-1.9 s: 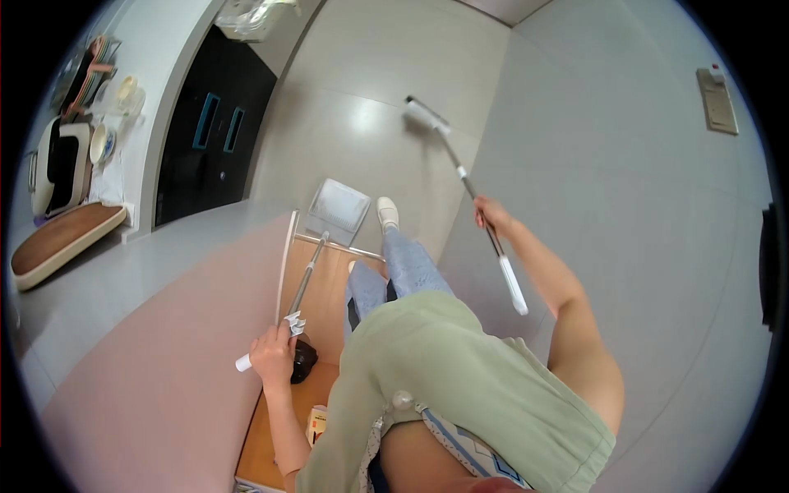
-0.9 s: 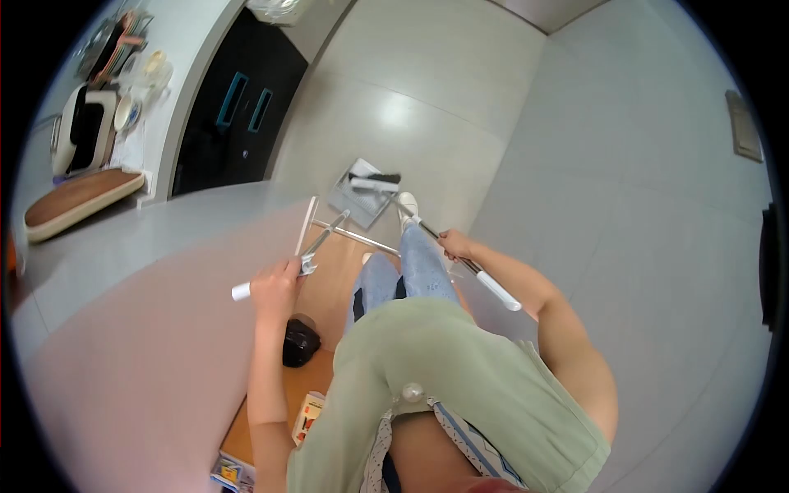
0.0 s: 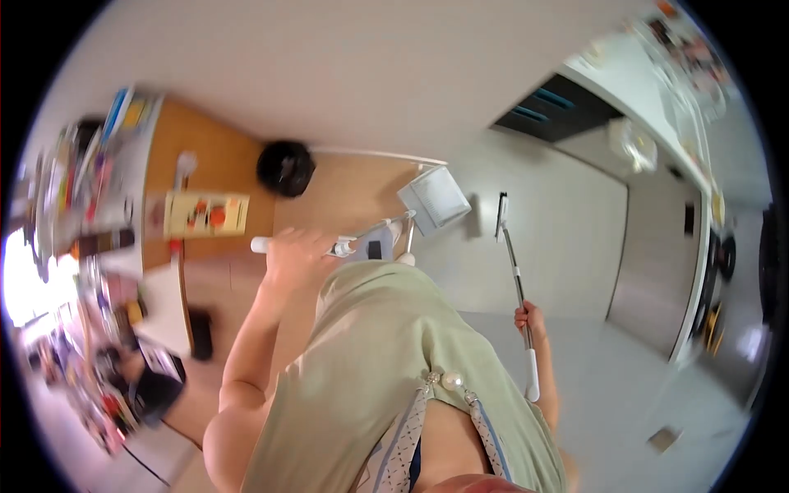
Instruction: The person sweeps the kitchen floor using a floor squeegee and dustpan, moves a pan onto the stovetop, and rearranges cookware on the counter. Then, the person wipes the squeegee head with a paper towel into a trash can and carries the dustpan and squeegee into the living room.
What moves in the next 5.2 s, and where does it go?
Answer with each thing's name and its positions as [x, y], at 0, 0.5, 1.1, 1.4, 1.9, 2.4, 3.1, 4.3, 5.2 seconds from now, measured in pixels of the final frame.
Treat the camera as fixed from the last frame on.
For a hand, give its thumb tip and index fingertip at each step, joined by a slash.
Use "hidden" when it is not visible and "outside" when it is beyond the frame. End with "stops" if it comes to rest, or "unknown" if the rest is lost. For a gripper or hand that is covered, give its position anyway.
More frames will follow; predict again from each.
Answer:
long-handled white broom with dark bristles: [515, 271] [483, 246] [381, 173] [377, 158] stops
long-handled gray dustpan: [433, 201] [336, 232] [242, 242] [245, 243] [281, 201] [289, 151] [280, 146] [302, 139] [308, 138]
left hand: [336, 256]/[329, 246] [250, 363]/[239, 356] [193, 381]/[181, 375] [197, 391]/[185, 387] [221, 424]/[209, 423] [276, 386]/[276, 386] [272, 367]/[278, 368] [249, 366]/[255, 370] [252, 366]/[258, 371]
right hand: [525, 299]/[525, 307] [505, 275]/[506, 275] [393, 151]/[389, 149] [382, 144]/[377, 136] [278, 274]/[282, 292] [295, 248]/[297, 258] [287, 240]/[290, 243] [277, 246]/[282, 246] [282, 247]/[289, 246]

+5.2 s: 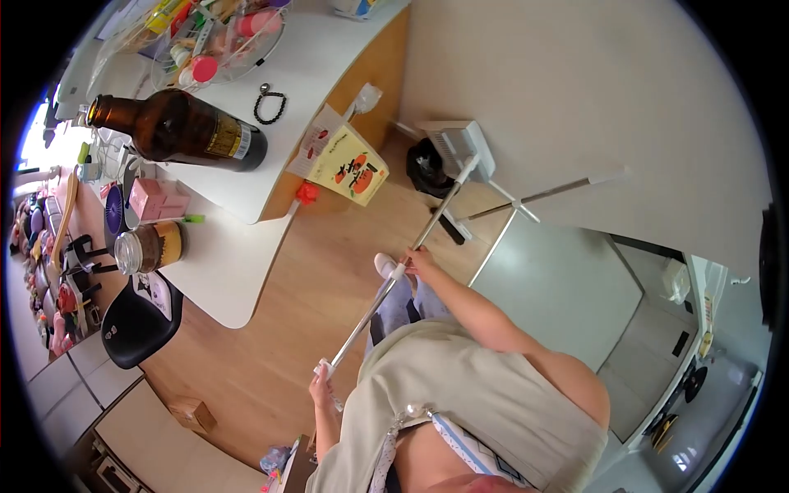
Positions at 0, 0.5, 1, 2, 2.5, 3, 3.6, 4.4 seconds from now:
long-handled white broom with dark bristles: [517, 203] [517, 203] [517, 203] [519, 203] [537, 234] [506, 257] [467, 256] [388, 269]
long-handled gray dustpan: [462, 150] [470, 156] [474, 164] [392, 280] [349, 297] [330, 278] stops
left hand: [324, 366]/[328, 372] [313, 365]/[317, 373] [304, 363]/[307, 370] [301, 440]/[286, 439] [285, 407]/[275, 402] [359, 332]/[358, 324] [476, 257]/[478, 261] [361, 323]/[357, 309]
right hand: [405, 249]/[410, 251] [404, 245]/[408, 248] [403, 247]/[401, 252] [557, 192]/[553, 180] [585, 243]/[591, 241] [577, 318]/[578, 324] [500, 302]/[491, 312] [393, 193]/[384, 197]

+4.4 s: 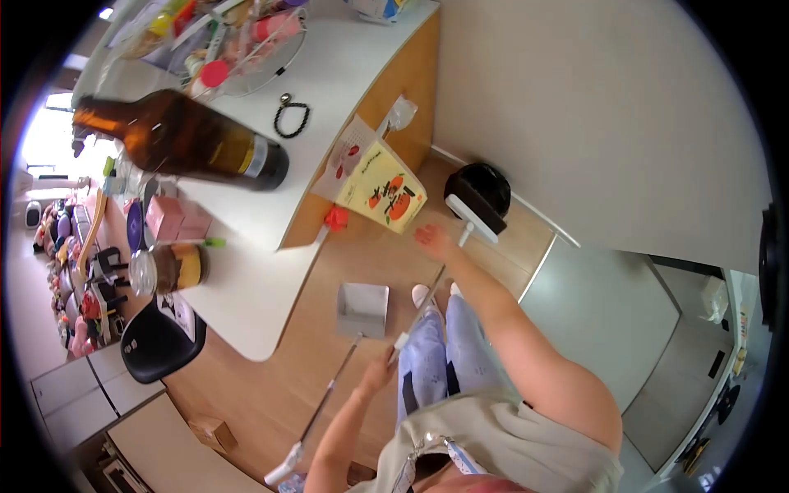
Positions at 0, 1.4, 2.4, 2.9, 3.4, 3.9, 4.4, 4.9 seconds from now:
long-handled white broom with dark bristles: [425, 302] [428, 290] [432, 284] [440, 279] [445, 280] [441, 281] [444, 287] [444, 291]
white paper towel: hidden [448, 207] [488, 187] [498, 183] [519, 179] [502, 182] [506, 180] [496, 180]
left hand: [396, 361]/[391, 346] [392, 342]/[389, 329] [412, 367]/[400, 356] [418, 367]/[405, 355] [410, 370]/[399, 353] [403, 368]/[392, 352] stops
right hand: [432, 220]/[422, 224] [451, 210]/[454, 210] [488, 172]/[490, 178] [499, 176]/[493, 180] [514, 178]/[512, 182] [502, 179]/[498, 184] [506, 171]/[505, 184] [496, 171]/[490, 182]

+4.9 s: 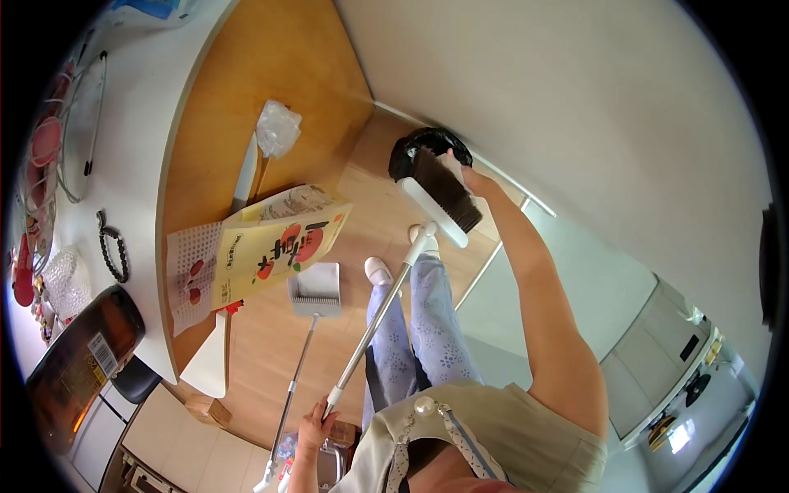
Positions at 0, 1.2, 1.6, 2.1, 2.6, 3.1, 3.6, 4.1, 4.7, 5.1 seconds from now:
long-handled white broom with dark bristles: [386, 304] [384, 309] [385, 308] [384, 307] [384, 312] [378, 312] [359, 325] [348, 419] [272, 465] outside
long-handled gray dustpan: [314, 290] [314, 290] [314, 290] [314, 290] [314, 290] [314, 290] [314, 290] [314, 290] [314, 290] [296, 463]
white paper towel: [451, 165] [461, 162] [440, 151] [427, 161] [456, 155] [436, 159] [422, 160] [422, 160] hidden hidden
left hand: [337, 413]/[326, 397] [333, 416]/[323, 400] [331, 414]/[322, 396] [331, 412]/[321, 395] [333, 421]/[324, 405] [330, 418]/[321, 401] [333, 433]/[320, 418] [350, 449]/[338, 434] outside [277, 463]/[260, 468]
right hand: [450, 157]/[444, 165] [463, 133]/[456, 150] [449, 138]/[433, 149] [431, 158]/[430, 164] [457, 141]/[453, 149] [437, 162]/[439, 164] [441, 166]/[460, 156] [374, 415]/[333, 402] [264, 474]/[268, 465] outside

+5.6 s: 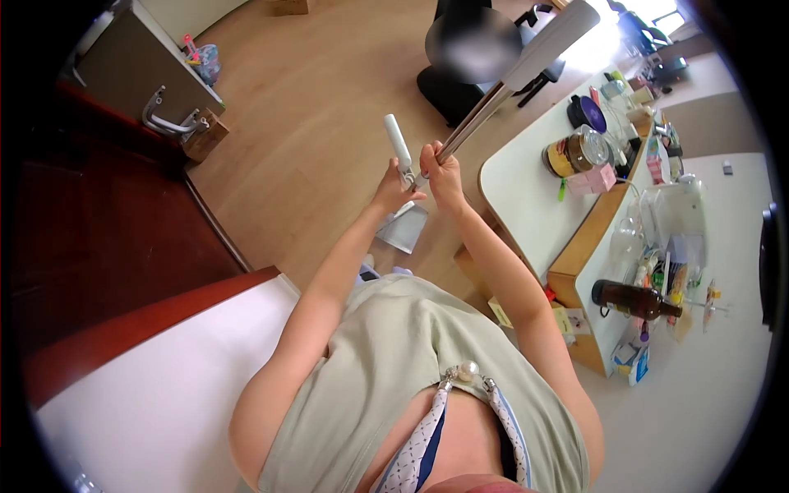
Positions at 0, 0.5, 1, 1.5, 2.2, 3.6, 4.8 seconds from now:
long-handled white broom with dark bristles: [434, 166] [434, 165] [424, 167] [328, 109] [274, 140] [364, 159] hidden
long-handled gray dustpan: [403, 228] [405, 230] [395, 227] [386, 213] [371, 217] [305, 262] hidden
left hand: [427, 193]/[404, 165] [424, 180]/[420, 162] [421, 184]/[409, 167] [355, 120]/[341, 118] [310, 156]/[295, 146] [330, 182]/[306, 153] unknown
right hand: [424, 146]/[429, 164] [422, 148]/[425, 164] [410, 151]/[413, 166] [473, 197]/[474, 192] [481, 257]/[478, 264] [362, 124]/[380, 148] unknown

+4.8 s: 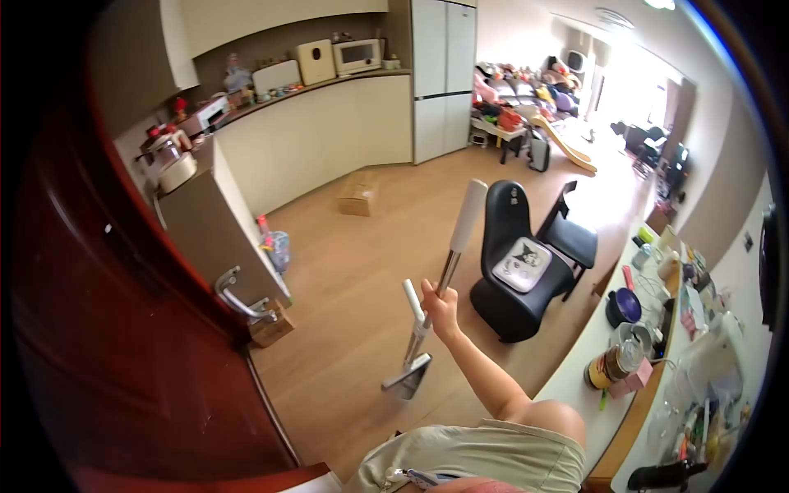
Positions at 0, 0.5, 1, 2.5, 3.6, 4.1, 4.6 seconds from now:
long-handled white broom with dark bristles: hidden [426, 220] [460, 148] [591, 122] [627, 120] [627, 116] [625, 109]
long-handled gray dustpan: hidden [385, 256] [425, 161] [571, 123] [615, 121] [622, 117] [622, 114]

